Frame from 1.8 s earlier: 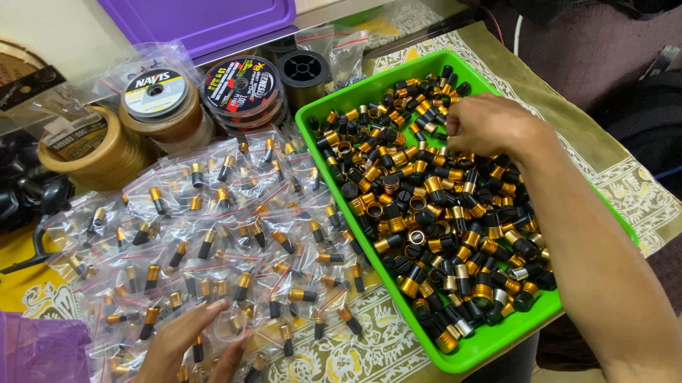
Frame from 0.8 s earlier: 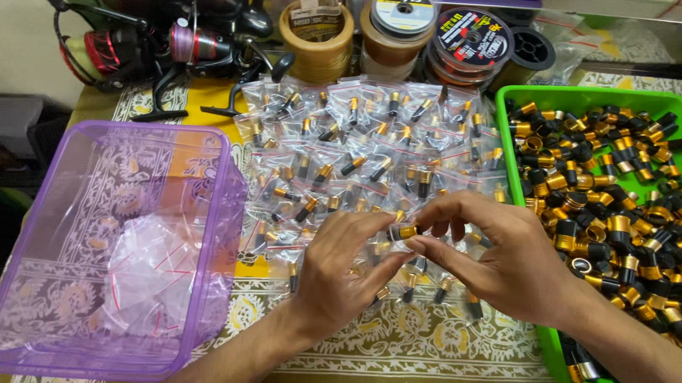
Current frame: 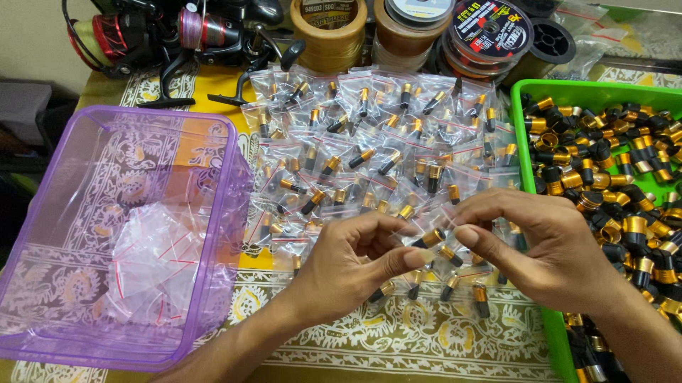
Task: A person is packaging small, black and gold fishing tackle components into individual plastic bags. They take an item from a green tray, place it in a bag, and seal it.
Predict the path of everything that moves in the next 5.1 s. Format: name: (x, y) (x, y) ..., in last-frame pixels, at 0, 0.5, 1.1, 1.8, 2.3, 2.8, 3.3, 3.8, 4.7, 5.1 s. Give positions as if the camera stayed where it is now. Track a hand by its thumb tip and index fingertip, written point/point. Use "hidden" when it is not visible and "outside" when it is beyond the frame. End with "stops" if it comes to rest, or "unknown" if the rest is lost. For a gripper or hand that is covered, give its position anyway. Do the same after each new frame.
small clear zip bag: (432, 232) (476, 228) (417, 252) (409, 242) (413, 251) (414, 258) (407, 257) (426, 238) (421, 242) (420, 241)
black and gold tackle cap: (429, 239) (474, 236) (418, 267) (408, 245) (416, 259) (414, 264) (401, 266) (421, 250) stops
left hand: (421, 262)/(417, 246) (432, 373)/(427, 375) (421, 258)/(419, 241) (412, 243)/(407, 241) (416, 251)/(415, 253) (420, 256)/(425, 257) (402, 247)/(401, 249) (362, 204)/(359, 205) (328, 200)/(328, 180) (342, 213)/(332, 205)
right hand: (462, 238)/(454, 232) (509, 220)/(502, 220) (438, 260)/(428, 248) (433, 245)/(431, 243) (428, 254)/(425, 249) (424, 259)/(425, 259) (428, 258)/(435, 260) (454, 230)/(459, 235) (436, 243)/(439, 240) (435, 245)/(437, 241)

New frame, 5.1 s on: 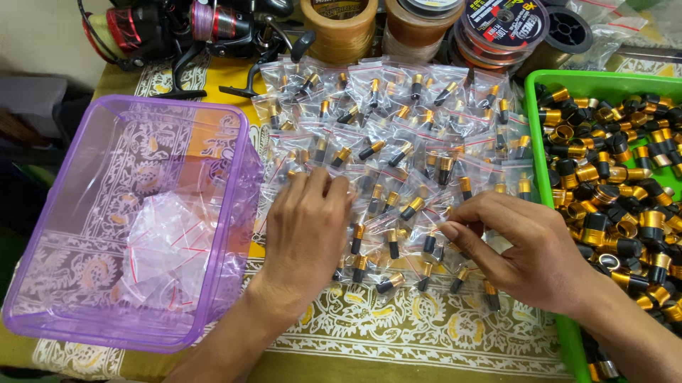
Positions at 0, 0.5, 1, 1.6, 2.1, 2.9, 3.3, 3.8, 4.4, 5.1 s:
small clear zip bag: hidden hidden hidden (193, 224) (227, 181) (429, 226) (424, 227) (439, 244) (443, 253) (417, 249)
left hand: (353, 205)/(344, 197) (346, 274)/(326, 287) (136, 233)/(163, 234) (171, 257)/(168, 244) (238, 167)/(238, 162) (432, 233)/(430, 205) (418, 246)/(421, 204) (448, 260)/(440, 234) (446, 267)/(440, 240) (425, 268)/(416, 231)
right hand: (448, 237)/(450, 233) (452, 234)/(458, 232) (470, 226)/(475, 221) (463, 230)/(469, 230) (450, 244)/(454, 239) (459, 243)/(450, 220) (446, 240)/(439, 226) (441, 245)/(442, 238) (448, 249)/(449, 246) outside

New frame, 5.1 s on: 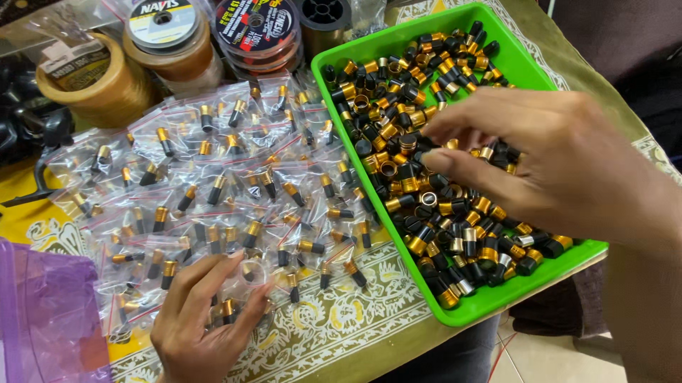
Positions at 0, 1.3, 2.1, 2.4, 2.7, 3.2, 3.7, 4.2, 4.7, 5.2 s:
small clear zip bag: (249, 277) (253, 279) (251, 278) (248, 280) (245, 282) (231, 285) (219, 281) (227, 278) (249, 273) (254, 270)
black and gold tackle cap: hidden hidden hidden hidden hidden hidden hidden hidden (531, 105) (277, 246)
left hand: (268, 287)/(236, 263) (267, 289)/(239, 259) (266, 290)/(238, 260) (263, 290)/(234, 260) (260, 296)/(232, 261) (256, 291)/(231, 255) (263, 264)/(242, 233) (261, 278)/(238, 248) (266, 286)/(238, 258) (267, 287)/(239, 266)
right hand: (432, 170)/(431, 149) (484, 190)/(484, 171) (484, 247)/(480, 229) (546, 183)/(536, 167) (548, 184)/(530, 165) (494, 255)/(475, 214) (581, 151)/(572, 135) (532, 158)/(537, 131) (516, 128)/(527, 98) (293, 259)/(272, 240)

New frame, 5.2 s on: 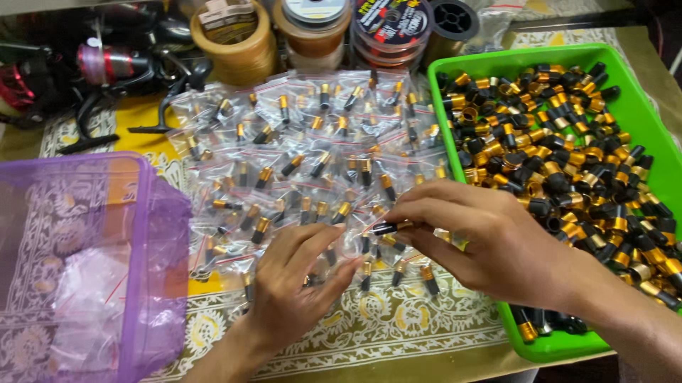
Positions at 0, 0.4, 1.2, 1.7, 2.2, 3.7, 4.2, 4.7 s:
small clear zip bag: (353, 244) (342, 242) (350, 236) (350, 243) (359, 255) (396, 192) (379, 184) (368, 193)
black and gold tackle cap: (392, 227) (327, 254) (347, 244) (346, 250) (360, 267) (398, 201) (380, 192) (370, 201)
left hand: (360, 264)/(342, 236) (355, 259)/(338, 231) (338, 246)/(342, 236) (337, 245)/(340, 247) (350, 256)/(354, 251) (386, 375)/(394, 368) unknown
right hand: (405, 243)/(389, 219) (359, 253)/(349, 231) (364, 248)/(362, 242) (362, 253)/(368, 254) (360, 258)/(362, 253) (402, 181)/(394, 169) (379, 170)/(368, 161) (376, 180)/(369, 162)

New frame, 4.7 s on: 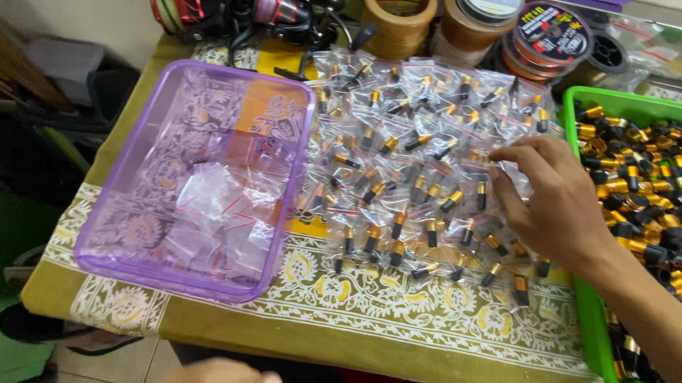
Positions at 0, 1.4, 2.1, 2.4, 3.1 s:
small clear zip bag: hidden (256, 173) (397, 193) (492, 219) (473, 225)
left hand: (258, 355)/(269, 325) (228, 170)/(231, 188) (371, 220)/(381, 182) (484, 242)/(491, 215) (482, 238)/(475, 221)
right hand: (495, 178)/(493, 160) (558, 318)/(551, 308) (515, 301)/(517, 266) (513, 244)/(501, 211) (483, 230)/(473, 230)

